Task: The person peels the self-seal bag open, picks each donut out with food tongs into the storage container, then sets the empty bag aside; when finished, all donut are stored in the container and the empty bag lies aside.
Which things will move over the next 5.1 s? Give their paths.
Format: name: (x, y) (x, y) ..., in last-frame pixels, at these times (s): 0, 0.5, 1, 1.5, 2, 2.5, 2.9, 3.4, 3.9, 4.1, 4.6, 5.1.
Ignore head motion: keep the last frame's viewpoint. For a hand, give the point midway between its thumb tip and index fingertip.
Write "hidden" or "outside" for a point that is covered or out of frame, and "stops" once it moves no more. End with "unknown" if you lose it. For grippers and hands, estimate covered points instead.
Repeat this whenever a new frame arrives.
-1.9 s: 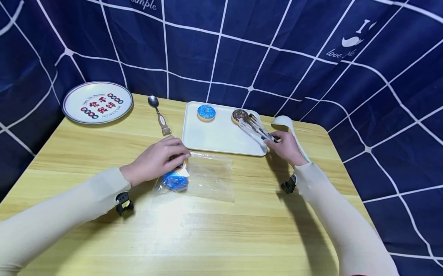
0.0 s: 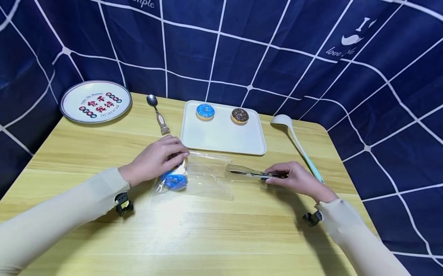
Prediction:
metal food tongs: (255, 173) (230, 178) (216, 178) (213, 179) (212, 180) (209, 179) (219, 178) (225, 178) (231, 178) (233, 178) (239, 176) (258, 175)
blue frosted donut: (175, 180) (175, 180) (175, 180) (175, 180) (174, 179) (173, 180) (181, 175) (188, 174) (195, 174) (196, 173) (203, 170) (224, 167)
right hand: (272, 179) (247, 181) (235, 182) (233, 184) (231, 185) (229, 185) (237, 183) (243, 183) (250, 184) (251, 184) (258, 183) (279, 180)

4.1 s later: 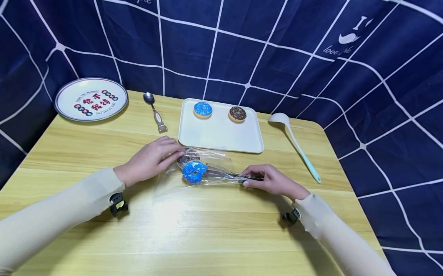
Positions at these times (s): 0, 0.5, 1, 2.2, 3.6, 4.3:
metal food tongs: (231, 176) (237, 174) (256, 173) (238, 142) (244, 142) (264, 167)
blue frosted donut: (195, 172) (201, 169) (222, 165) (204, 130) stops
right hand: (249, 182) (256, 182) (276, 178) (252, 148) (258, 149) (280, 173)

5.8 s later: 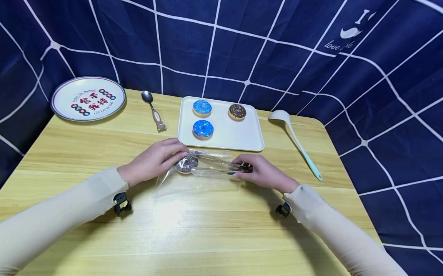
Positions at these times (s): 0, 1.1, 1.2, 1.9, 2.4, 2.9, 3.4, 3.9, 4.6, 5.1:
metal food tongs: (221, 165) (249, 172) (253, 172) (267, 146) (262, 144) (272, 139) (283, 144) (283, 146) stops
clear self-seal bag: (195, 172) (190, 169) (188, 169) (177, 170) (172, 171) (170, 172) (140, 165) (130, 166) (132, 167) (134, 168)
chocolate sprinkled donut: (186, 163) (213, 168) (217, 168) (241, 132) (236, 130) stops
left hand: (193, 156) (185, 154) (183, 153) (167, 153) (170, 160) (185, 168) (155, 167) (143, 170) unknown
right hand: (239, 173) (267, 178) (271, 178) (283, 157) (277, 153) (285, 150) (296, 154) (296, 156) stops

